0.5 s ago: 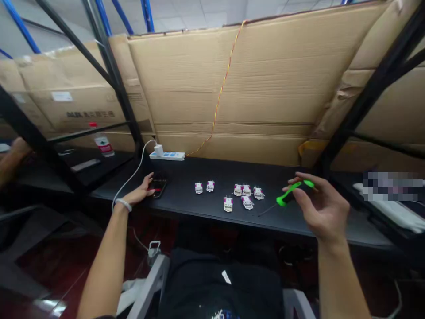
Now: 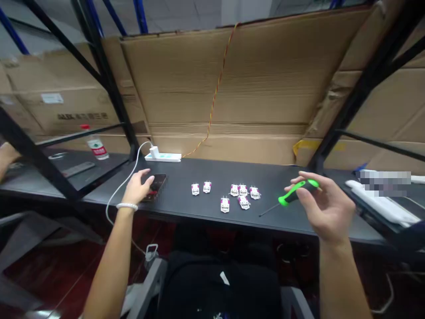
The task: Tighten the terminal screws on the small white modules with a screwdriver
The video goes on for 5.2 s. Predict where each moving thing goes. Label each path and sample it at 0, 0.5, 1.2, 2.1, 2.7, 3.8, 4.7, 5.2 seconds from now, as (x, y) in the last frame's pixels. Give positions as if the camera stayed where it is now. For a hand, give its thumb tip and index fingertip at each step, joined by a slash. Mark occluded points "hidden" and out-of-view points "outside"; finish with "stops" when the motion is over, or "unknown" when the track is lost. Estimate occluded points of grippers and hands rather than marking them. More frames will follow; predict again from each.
green and black screwdriver: (294, 194) (300, 196) (300, 195) (298, 196) (297, 197) (298, 196) (299, 197) (269, 190)
left hand: (154, 175)/(152, 171) (227, 191)/(228, 191) (229, 193)/(230, 192) (225, 189)/(228, 192) (229, 202)/(228, 205) (228, 207)/(228, 208) (228, 208)/(228, 210) (230, 209)/(230, 212)
right hand: (294, 189)/(299, 175) (304, 189)/(308, 175) (302, 190)/(305, 176) unknown

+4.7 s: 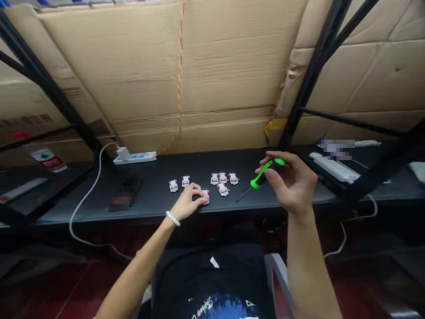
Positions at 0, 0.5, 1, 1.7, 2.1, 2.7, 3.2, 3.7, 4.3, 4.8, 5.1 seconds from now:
green and black screwdriver: (262, 177) (236, 176) (222, 176) (207, 175) (209, 173) (207, 175) (206, 174) (209, 174) (204, 174) stops
right hand: (264, 170)/(266, 155) (237, 171)/(242, 153) (223, 173)/(226, 158) (207, 170)/(202, 156) (206, 171)/(203, 156) (204, 172)/(199, 156) (207, 170)/(198, 150) (203, 171)/(199, 157) (205, 172)/(197, 153) (207, 168)/(200, 157) (208, 171)/(199, 152)

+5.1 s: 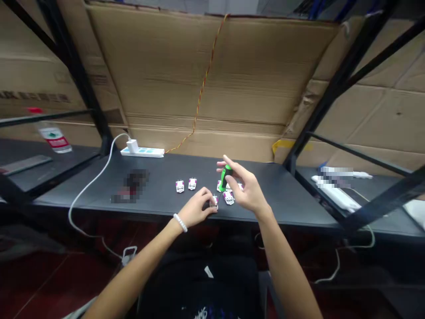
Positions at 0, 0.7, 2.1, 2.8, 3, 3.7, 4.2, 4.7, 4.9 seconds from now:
green and black screwdriver: (224, 180) (222, 181) (226, 181) (225, 180) (250, 183) (280, 183) stops
small white and purple module: (214, 202) (214, 202) (214, 202) (215, 203) (204, 187) (198, 181) stops
small white and purple module: (219, 185) (219, 185) (219, 185) (219, 185) (219, 185) (224, 186) (208, 195) stops
left hand: (218, 209)/(214, 208) (217, 209)/(214, 208) (217, 209)/(214, 208) (216, 209)/(213, 208) (206, 196)/(205, 197) (216, 191)/(221, 184) (205, 199)/(210, 195) (232, 210)/(236, 205) (232, 206)/(238, 198)
right hand: (226, 177)/(220, 158) (223, 177)/(217, 162) (220, 176)/(222, 166) (223, 175)/(224, 165) (252, 174)/(255, 164) (289, 175)/(293, 165) stops

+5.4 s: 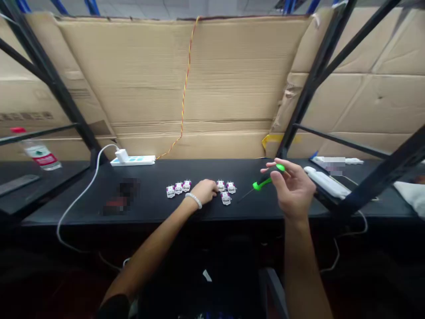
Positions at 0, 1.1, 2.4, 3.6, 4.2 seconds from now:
green and black screwdriver: (265, 182) (264, 182) (221, 201) (224, 197) (225, 197)
left hand: (213, 194)/(218, 194) (207, 195)/(213, 200) (207, 195)/(209, 197) (196, 202)/(196, 204) (194, 201)/(195, 204)
right hand: (271, 172)/(275, 162) (268, 173)/(272, 163) (214, 197)/(212, 199) (217, 191)/(213, 190) (217, 192)/(213, 192)

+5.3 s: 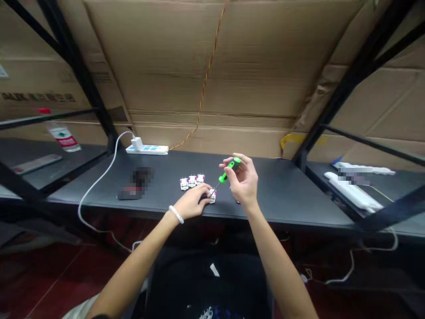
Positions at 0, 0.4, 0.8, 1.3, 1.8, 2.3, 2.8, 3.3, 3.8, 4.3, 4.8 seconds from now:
green and black screwdriver: (227, 173) (225, 174) (222, 174) (222, 174) (222, 175) (221, 175) (219, 173) stops
right hand: (227, 168)/(233, 157) (222, 170)/(228, 157) (219, 172)/(225, 157) (218, 172)/(224, 156) (215, 175)/(223, 157) (214, 171)/(214, 156) (219, 169)/(213, 150) (214, 174)/(211, 154) stops

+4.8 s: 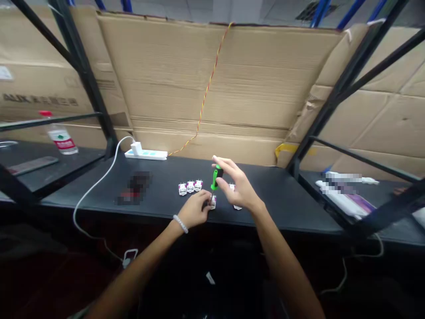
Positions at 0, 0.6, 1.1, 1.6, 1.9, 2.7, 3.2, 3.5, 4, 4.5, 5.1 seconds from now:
green and black screwdriver: (216, 180) (216, 181) (216, 180) (216, 182) (218, 181) (215, 182) (213, 181) (215, 181) (216, 183) (214, 182) (255, 185)
right hand: (216, 179)/(211, 159) (214, 179)/(211, 162) (218, 180)/(211, 159) (217, 180)/(210, 164) (216, 179)/(212, 164) (212, 181)/(209, 166) (209, 181)/(208, 164) (209, 179)/(208, 164) (210, 177)/(209, 169) (209, 179)/(207, 169) (257, 182)/(263, 168)

